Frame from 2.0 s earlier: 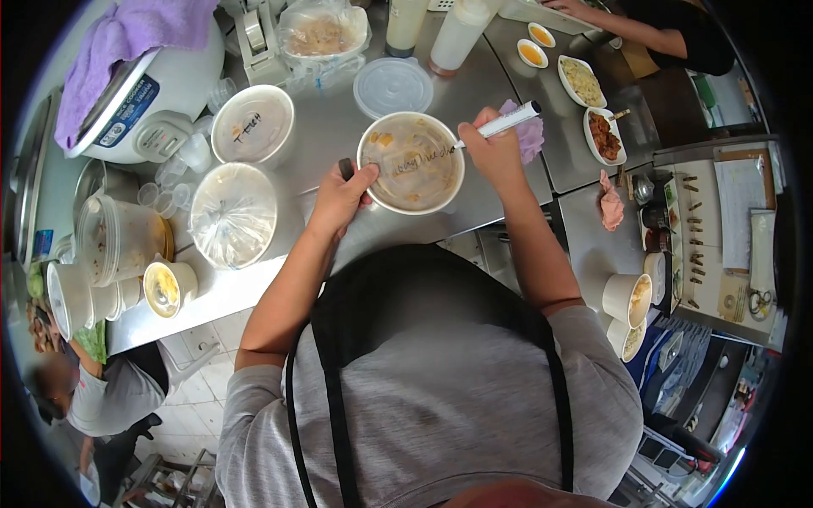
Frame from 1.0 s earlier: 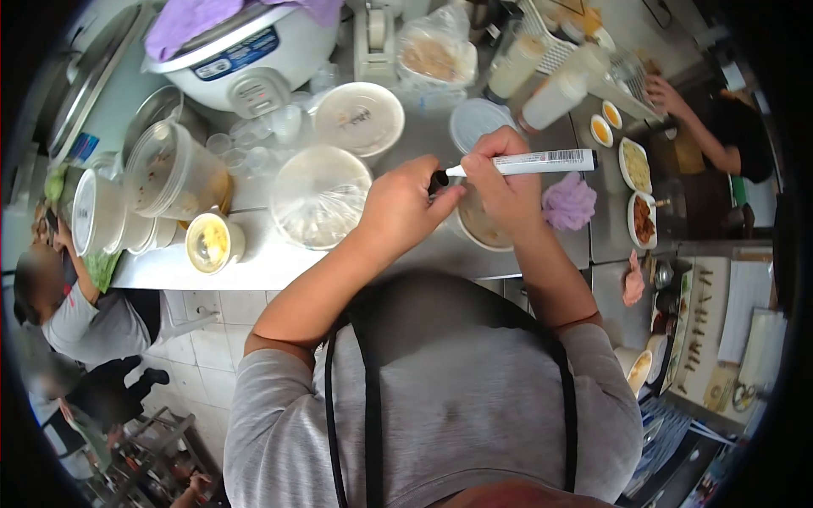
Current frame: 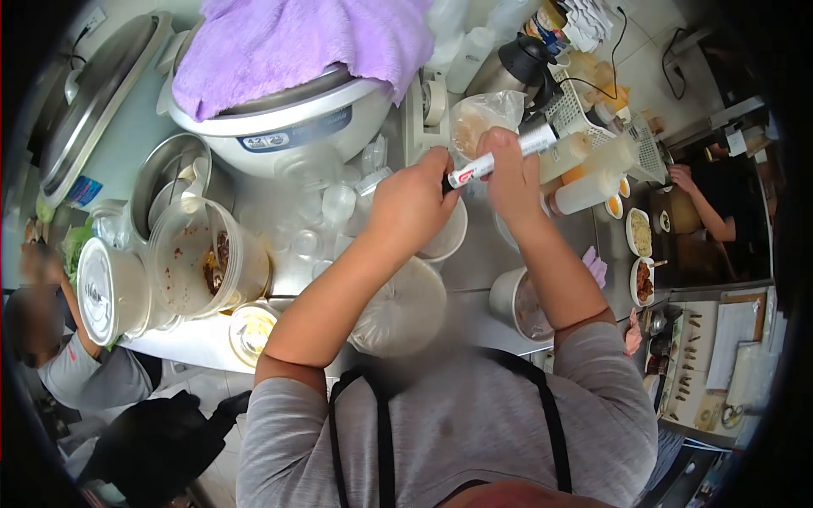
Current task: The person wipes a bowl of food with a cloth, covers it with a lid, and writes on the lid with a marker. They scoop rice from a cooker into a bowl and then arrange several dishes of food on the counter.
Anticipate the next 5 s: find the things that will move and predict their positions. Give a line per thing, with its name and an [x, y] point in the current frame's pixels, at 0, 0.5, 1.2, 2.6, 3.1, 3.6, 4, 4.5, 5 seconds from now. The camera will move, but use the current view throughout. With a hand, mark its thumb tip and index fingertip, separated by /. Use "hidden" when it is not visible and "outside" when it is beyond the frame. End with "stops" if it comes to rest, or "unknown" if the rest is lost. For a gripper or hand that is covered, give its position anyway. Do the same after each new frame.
white marker pen: [502, 156] [465, 47] hidden hidden hidden hidden hidden hidden hidden
large white takeaway bowl with labelled lid: [523, 304] [523, 304] [523, 304] [561, 318] [561, 312] [561, 302] [569, 301] stops
small purple wiping cloth: [593, 268] [593, 268] [593, 268] [576, 356] [559, 346] [580, 360] [585, 369] [579, 368] [574, 361]
left hand: [462, 187]/[443, 176] [441, 193]/[419, 139] [590, 286]/[586, 258] [599, 311]/[585, 298] [597, 304]/[584, 293] [593, 295]/[581, 284] [589, 299]/[588, 289] stops
right hand: [498, 132]/[480, 159] [436, 53]/[454, 69] [618, 264]/[622, 259] [570, 359]/[576, 354] [555, 348]/[562, 343] [570, 362]/[580, 362] [574, 366]/[594, 363] [568, 362]/[586, 359] [564, 359]/[578, 357]

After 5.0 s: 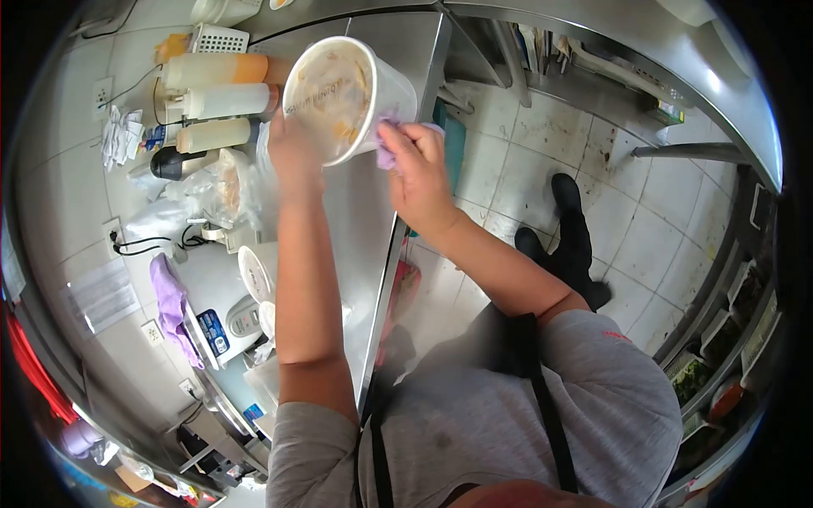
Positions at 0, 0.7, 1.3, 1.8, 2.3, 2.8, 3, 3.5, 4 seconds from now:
large white takeaway bowl with labelled lid: [337, 100] [338, 102] [336, 100] [336, 100] [347, 95] [307, 184] [296, 201] [274, 223] [275, 264]
small purple wiping cloth: [396, 140] [420, 111] [394, 133] [395, 146] [423, 124] [393, 145] [383, 193] [371, 237] [345, 109]
left hand: [294, 120]/[297, 99] [293, 119]/[295, 101] [294, 120]/[299, 100] [293, 120]/[297, 98] [306, 123]/[310, 124] [267, 201]/[276, 196] [263, 224]/[278, 210] [265, 249]/[274, 237] [270, 288]/[270, 276]
right hand: [394, 157]/[383, 132] [429, 131]/[422, 104] [391, 128]/[397, 117] [390, 135]/[398, 130] [396, 128]/[400, 95] [320, 138]/[319, 148] [339, 198]/[333, 187] [331, 244]/[335, 232] [275, 225]/[281, 189]

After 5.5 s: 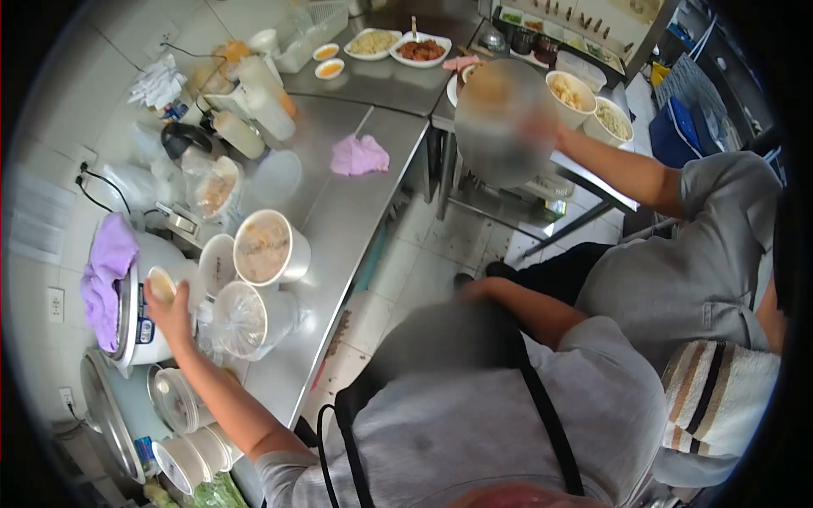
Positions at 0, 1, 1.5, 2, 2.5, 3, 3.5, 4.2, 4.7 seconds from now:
small paper cup of yellow food: [163, 287] [206, 256] stops
white dish of fried rice: [372, 43] [372, 43] [372, 43] [381, 25] [396, 9] stops
white dish of red fried meat: [420, 50] [420, 50] [421, 47] [429, 25] [436, 16] stops
wooden clothespin: hidden [465, 53] [465, 53] [465, 53] [465, 53] [464, 52] outside hidden hidden
wooden clothespin: hidden [481, 51] [481, 51] [481, 51] [481, 51] [481, 51] [481, 51] [475, 50] [526, 31]
left hand: [182, 284]/[146, 279] [336, 48]/[329, 55] [377, 64]/[379, 65] [385, 35]/[389, 35] [400, 21]/[402, 24] [466, 64]/[466, 55] [451, 55]/[447, 47] [448, 57]/[444, 50] [447, 58]/[440, 49]
right hand: [449, 309]/[451, 307] [435, 63]/[434, 65] [427, 61]/[426, 62] [435, 33]/[435, 33] [445, 20]/[445, 21] [460, 44]/[463, 47] outside [474, 49]/[476, 51] [618, 25]/[622, 26]

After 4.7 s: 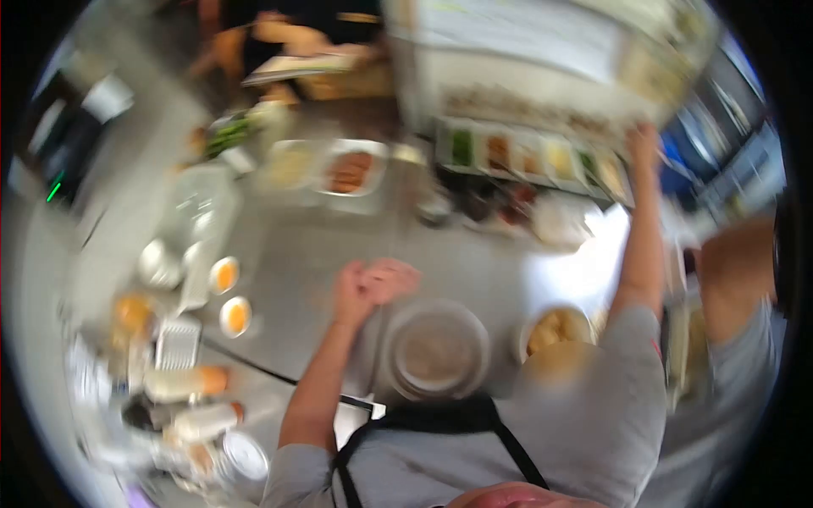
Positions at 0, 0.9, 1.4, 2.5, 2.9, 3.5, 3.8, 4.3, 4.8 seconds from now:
pink cloth: [389, 279] [380, 288] [380, 288] [347, 262] [350, 260] [349, 259] [348, 257] [341, 265] [341, 265]
bamboo steamer with meat bowl on white plate: [436, 351] [423, 342] [337, 332] [332, 321] stops
wooden clothespin: [488, 185] [605, 100] hidden hidden hidden hidden hidden hidden hidden
white order ticket: hidden hidden hidden hidden hidden hidden hidden [258, 180] [289, 229]
left hand: [373, 282]/[360, 265] [387, 342]/[387, 329] [301, 337]/[303, 325] unknown
right hand: [632, 129]/[637, 125] [604, 100]/[611, 87] [387, 272]/[373, 255] [358, 257]/[353, 248] [359, 256]/[355, 249] [358, 255]/[355, 249] [354, 258]/[350, 249] [298, 214]/[310, 187] [303, 229]/[300, 226]

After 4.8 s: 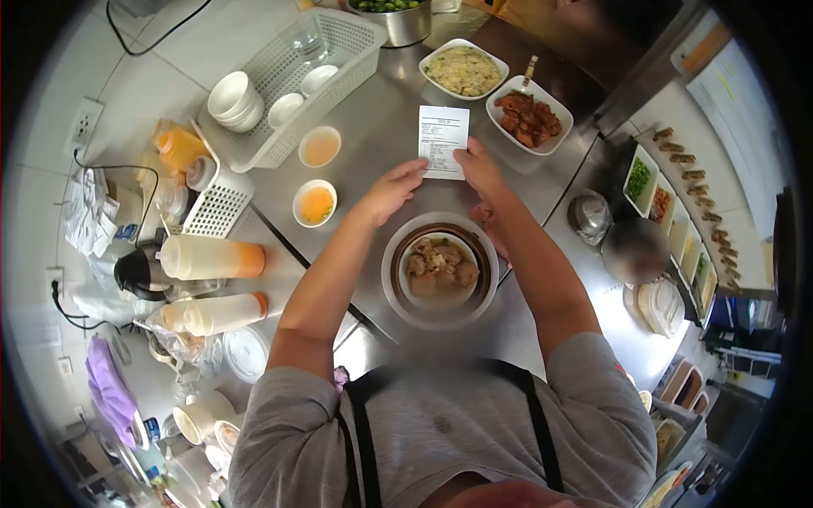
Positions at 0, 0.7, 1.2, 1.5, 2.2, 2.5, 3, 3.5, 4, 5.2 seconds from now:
white order ticket: [443, 142] [62, 149] [84, 202] [79, 220] stops
left hand: [420, 175]/[427, 166] [54, 166]/[50, 155] [71, 210]/[69, 212] [60, 74]/[67, 69] unknown
right hand: [455, 151]/[450, 143] [440, 168]/[442, 166] [442, 169]/[444, 168] [443, 167]/[442, 168] [448, 170]/[445, 170] stops

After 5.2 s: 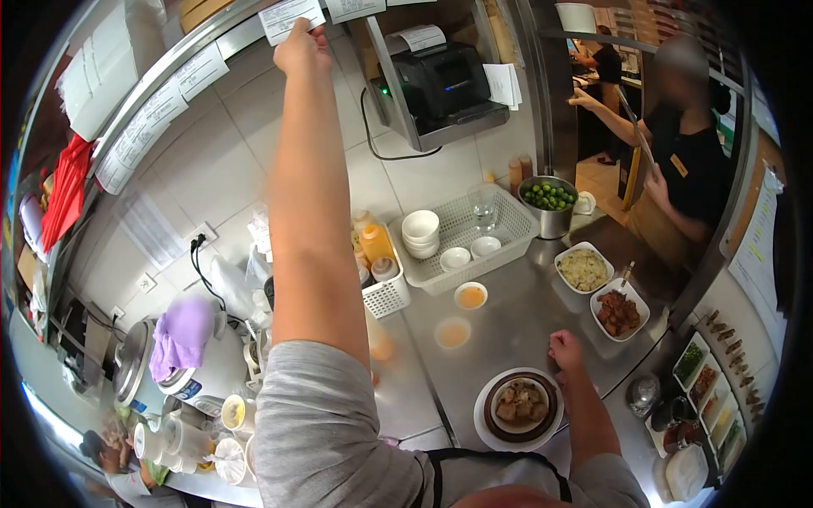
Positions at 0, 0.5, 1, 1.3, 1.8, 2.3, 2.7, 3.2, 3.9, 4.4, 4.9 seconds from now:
white order ticket: [291, 18] [243, 37] [192, 72] [192, 72] [192, 72] hidden hidden hidden hidden hidden hidden
white order ticket: [356, 8] [356, 8] [231, 49] [241, 48] [188, 84] [295, 15] [295, 15] [295, 15] [295, 15] [295, 15] hidden
curled white order ticket: [420, 38] [420, 38] [420, 38] [420, 38] [420, 38] [420, 38] [427, 38] [416, 36] [436, 41] [374, 113] [260, 201]
left hand: [308, 22]/[302, 23] [232, 43]/[255, 48] [245, 51]/[242, 53] [209, 60]/[220, 69] [200, 79]/[203, 81] [397, 58]/[401, 61] [421, 38]/[423, 34] [421, 51]/[411, 43] [435, 50]/[428, 54] [349, 128]/[352, 126] [235, 210]/[235, 207]
right hand: [553, 338]/[552, 339] [554, 338]/[551, 338] [554, 337]/[552, 338] [556, 337]/[553, 338] [555, 338]/[553, 338] [554, 338]/[553, 339] [553, 339]/[552, 339] [550, 354]/[553, 347] [565, 349]/[565, 349] stops

